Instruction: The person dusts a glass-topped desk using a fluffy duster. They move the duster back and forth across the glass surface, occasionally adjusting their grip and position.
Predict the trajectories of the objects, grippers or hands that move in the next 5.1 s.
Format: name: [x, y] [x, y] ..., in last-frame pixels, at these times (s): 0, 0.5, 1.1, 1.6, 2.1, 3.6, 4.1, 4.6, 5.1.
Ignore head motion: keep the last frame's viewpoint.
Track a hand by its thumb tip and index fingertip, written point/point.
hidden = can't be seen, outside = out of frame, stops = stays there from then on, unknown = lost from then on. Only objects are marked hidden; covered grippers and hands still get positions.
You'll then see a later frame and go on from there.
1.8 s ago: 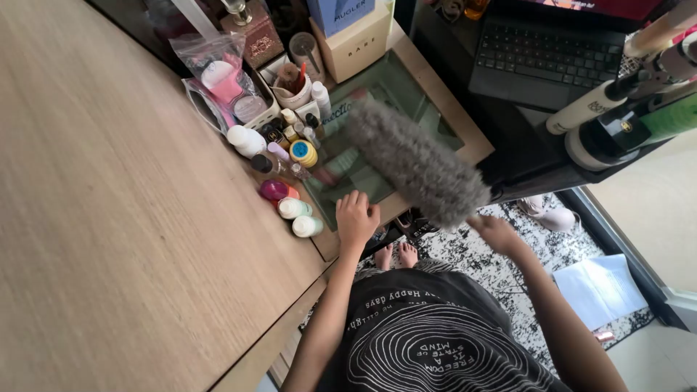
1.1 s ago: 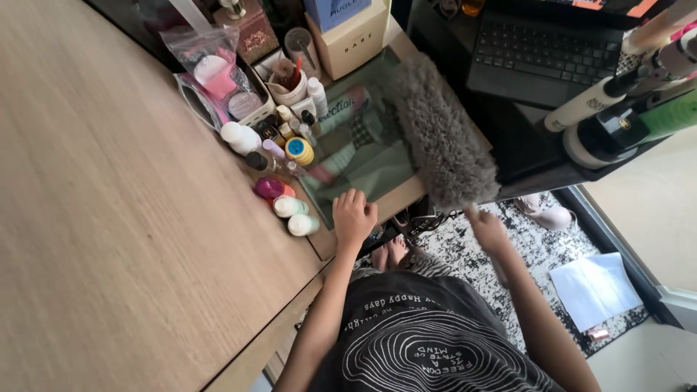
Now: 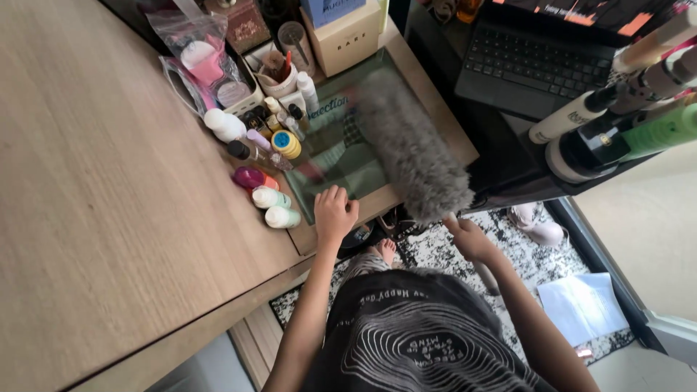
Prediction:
gray fluffy duster: [415, 148] [415, 145] [404, 164] [404, 162] [405, 158] [404, 153] [387, 169] stops
right hand: [445, 217]/[449, 238] [436, 216]/[440, 234] [448, 219]/[453, 227] [450, 213]/[452, 227] [453, 213]/[456, 222] [447, 201]/[455, 209] [438, 218]/[444, 228] [442, 221]/[445, 236] [441, 220]/[445, 239]

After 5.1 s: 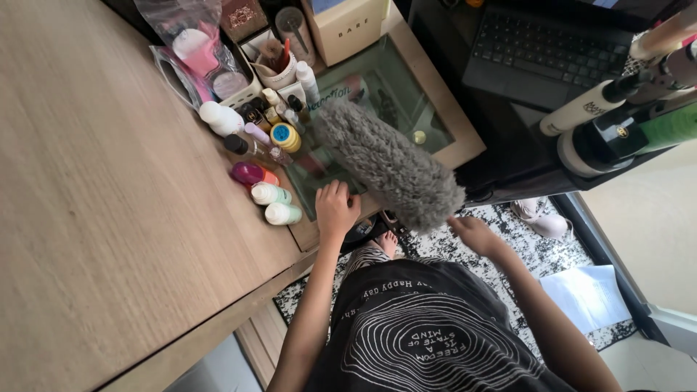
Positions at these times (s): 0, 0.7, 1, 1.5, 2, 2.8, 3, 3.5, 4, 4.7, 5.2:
gray fluffy duster: [392, 167] [430, 126] [393, 165] [389, 169] [382, 173] [414, 123] [381, 149] [410, 129] [413, 135] [416, 143] [433, 127]
right hand: [445, 215]/[448, 233] [468, 187]/[471, 198] [446, 213]/[453, 217] [443, 215]/[445, 222] [440, 216]/[447, 230] [445, 180]/[449, 194] [424, 201]/[427, 214] [443, 192]/[446, 204] [447, 200]/[449, 213] [464, 197]/[466, 208] [468, 188]/[477, 203]

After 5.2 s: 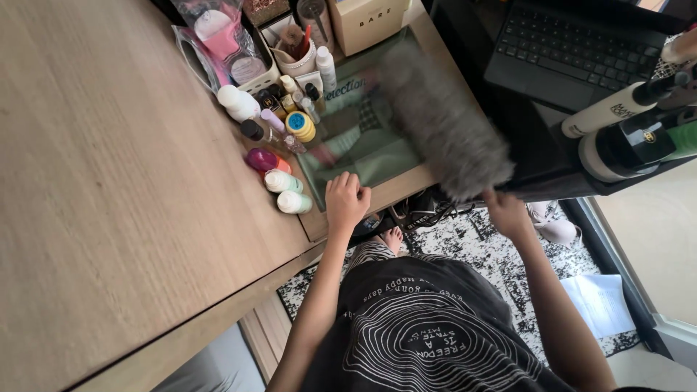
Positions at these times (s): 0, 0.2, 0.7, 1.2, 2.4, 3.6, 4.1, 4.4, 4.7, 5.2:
gray fluffy duster: [448, 125] [444, 124] [433, 130] [427, 139] [448, 126] [415, 146] [418, 150] [456, 122] [420, 149] [419, 144]
right hand: [480, 189]/[488, 205] [462, 190]/[464, 205] [466, 199]/[465, 217] [463, 206]/[466, 220] [483, 189]/[486, 205] [457, 210]/[459, 226] [461, 214]/[460, 229] [480, 192]/[481, 209] [463, 210]/[466, 229] [451, 212]/[452, 228]

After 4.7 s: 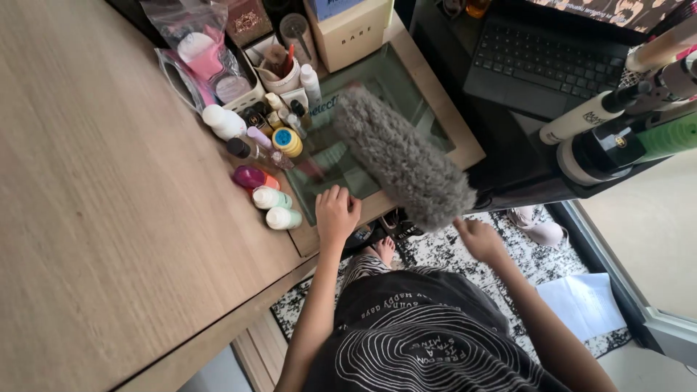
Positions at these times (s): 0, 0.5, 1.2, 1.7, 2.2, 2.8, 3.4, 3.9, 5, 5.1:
gray fluffy duster: [406, 160] [405, 156] [411, 165] [422, 158] [441, 141] [433, 140] [405, 166] [406, 166] [420, 153] [441, 135]
right hand: [451, 219]/[455, 237] [440, 221]/[441, 237] [460, 220]/[463, 231] [466, 214]/[473, 230] [477, 199]/[484, 210] [450, 209]/[451, 230] [453, 219]/[458, 239] [455, 221]/[460, 237] [464, 216]/[472, 223] [472, 202]/[477, 211]

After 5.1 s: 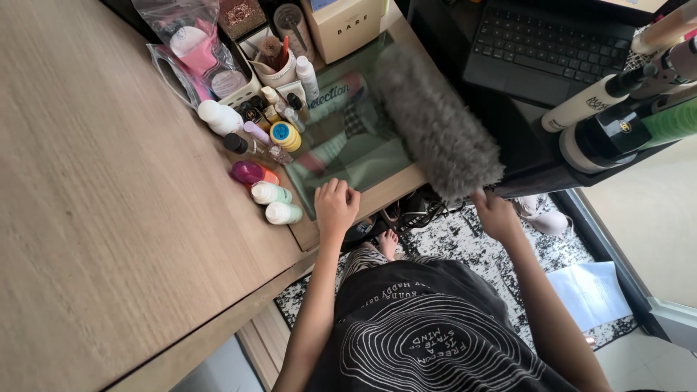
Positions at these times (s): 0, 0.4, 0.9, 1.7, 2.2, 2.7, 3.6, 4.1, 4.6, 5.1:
gray fluffy duster: [441, 124] [424, 146] [412, 150] [425, 123] [422, 109] [432, 112] [444, 109] [423, 131] [417, 131] [432, 121]
right hand: [473, 191]/[478, 201] [467, 204]/[472, 217] [465, 203]/[466, 212] [454, 188]/[450, 206] [446, 178]/[449, 186] [454, 188]/[451, 203] [475, 177]/[476, 194] [468, 190]/[472, 207] [461, 192]/[467, 207] [478, 183]/[487, 198]

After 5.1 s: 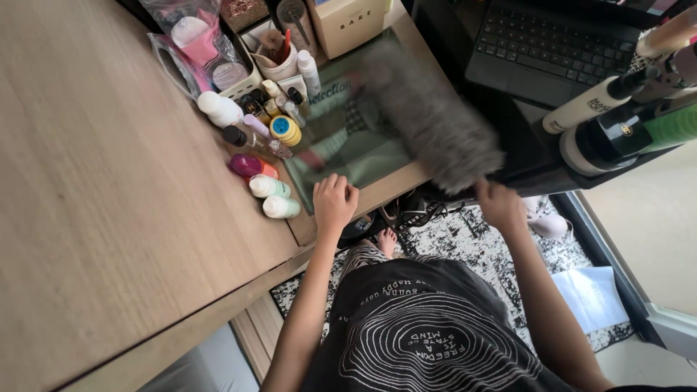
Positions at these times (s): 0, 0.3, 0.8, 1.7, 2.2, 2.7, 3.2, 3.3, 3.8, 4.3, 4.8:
gray fluffy duster: [433, 120] [397, 151] [394, 156] [429, 127] [419, 127] [418, 139] [406, 142] [395, 155] [400, 150] [393, 157] [384, 161]
right hand: [478, 183]/[486, 199] [446, 204]/[454, 217] [442, 210]/[445, 225] [454, 196]/[456, 217] [451, 197]/[454, 212] [453, 204]/[456, 221] [444, 202]/[446, 213] [460, 202]/[459, 206] [453, 198]/[461, 210] [442, 209]/[449, 222] [445, 206]/[447, 217]

